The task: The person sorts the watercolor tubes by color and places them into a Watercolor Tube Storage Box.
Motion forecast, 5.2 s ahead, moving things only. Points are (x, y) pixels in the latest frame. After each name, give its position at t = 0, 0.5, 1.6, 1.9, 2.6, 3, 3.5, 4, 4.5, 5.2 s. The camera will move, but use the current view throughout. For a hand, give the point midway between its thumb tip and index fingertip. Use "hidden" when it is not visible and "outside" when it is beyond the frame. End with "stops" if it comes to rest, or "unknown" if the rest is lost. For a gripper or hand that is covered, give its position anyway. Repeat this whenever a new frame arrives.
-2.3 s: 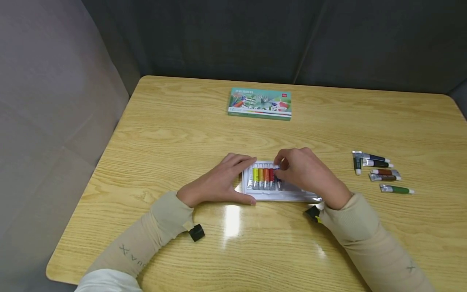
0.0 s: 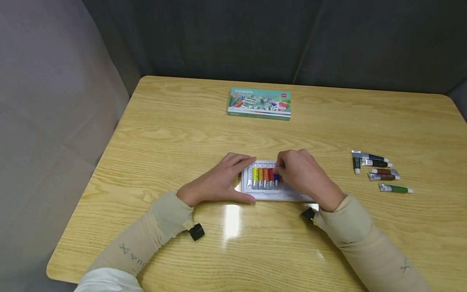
dark navy paint tube: (374, 157) (374, 157) (374, 157) (374, 157) (374, 157) (374, 157) (374, 157) (374, 157) (371, 153) (365, 140)
right hand: (282, 172) (283, 174) (283, 170) (289, 165) (333, 140) (358, 135) (377, 145) (376, 153) (375, 155) (364, 145)

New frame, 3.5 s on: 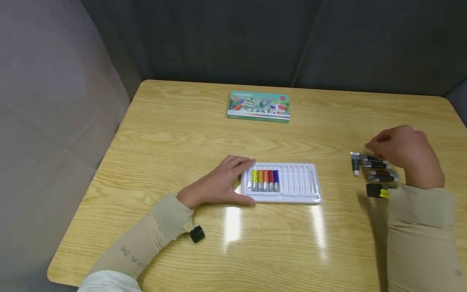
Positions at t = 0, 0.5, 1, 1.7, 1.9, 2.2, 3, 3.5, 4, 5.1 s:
dark navy paint tube: (372, 158) (372, 158) (370, 155) (363, 142) (349, 141) (328, 143) (303, 151) (294, 163) (289, 168) (287, 169)
right hand: (376, 146) (375, 155) (374, 156) (363, 146) (349, 143) (330, 145) (305, 155) (293, 166) (288, 172) (285, 171)

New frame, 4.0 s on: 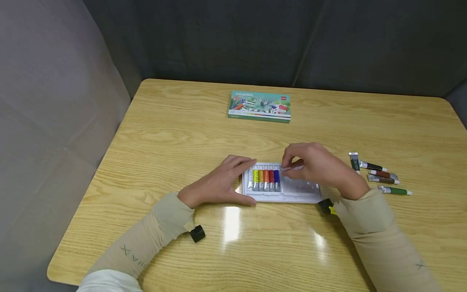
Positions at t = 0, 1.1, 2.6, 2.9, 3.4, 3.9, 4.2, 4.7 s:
dark navy paint tube: (290, 168) (288, 169) (282, 178) stops

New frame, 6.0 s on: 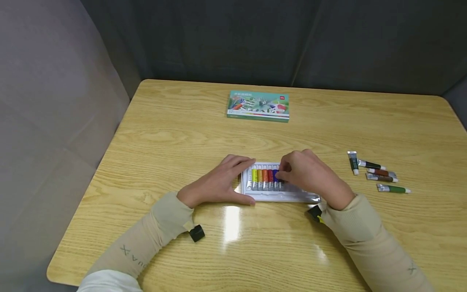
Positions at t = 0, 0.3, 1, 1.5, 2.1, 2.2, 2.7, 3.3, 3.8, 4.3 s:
right hand: (284, 176) (283, 174) (286, 175) (296, 166) (314, 157) (316, 156) (328, 150) (352, 146) (381, 144) (363, 160)

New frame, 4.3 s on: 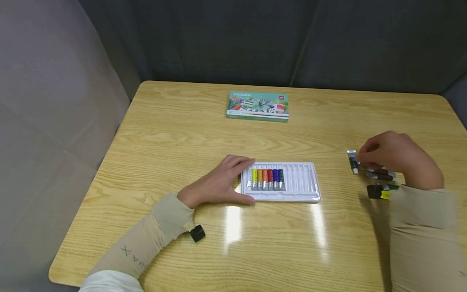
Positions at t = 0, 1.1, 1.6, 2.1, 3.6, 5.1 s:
dark green paint tube: (353, 162) (350, 161) (329, 152) (304, 158) (285, 177) (286, 176)
right hand: (363, 159) (351, 162) (330, 157) (305, 162) (292, 183) (293, 182)

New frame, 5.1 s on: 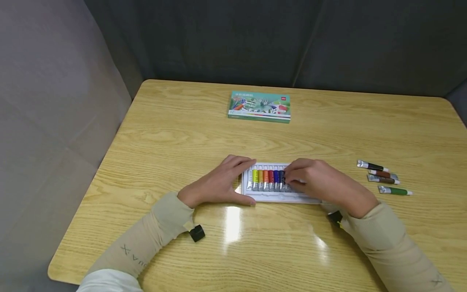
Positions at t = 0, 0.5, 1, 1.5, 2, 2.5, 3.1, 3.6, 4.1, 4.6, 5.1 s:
grass green paint tube: (396, 191) (396, 191) (395, 191) (395, 191) (394, 191) (377, 184) (341, 175) (316, 173) (300, 169) (297, 173) (294, 177)
right hand: (294, 184) (307, 174) (334, 170) (373, 189) (398, 191) (373, 186) (338, 177) (315, 175) (302, 171) (298, 175) (297, 177)

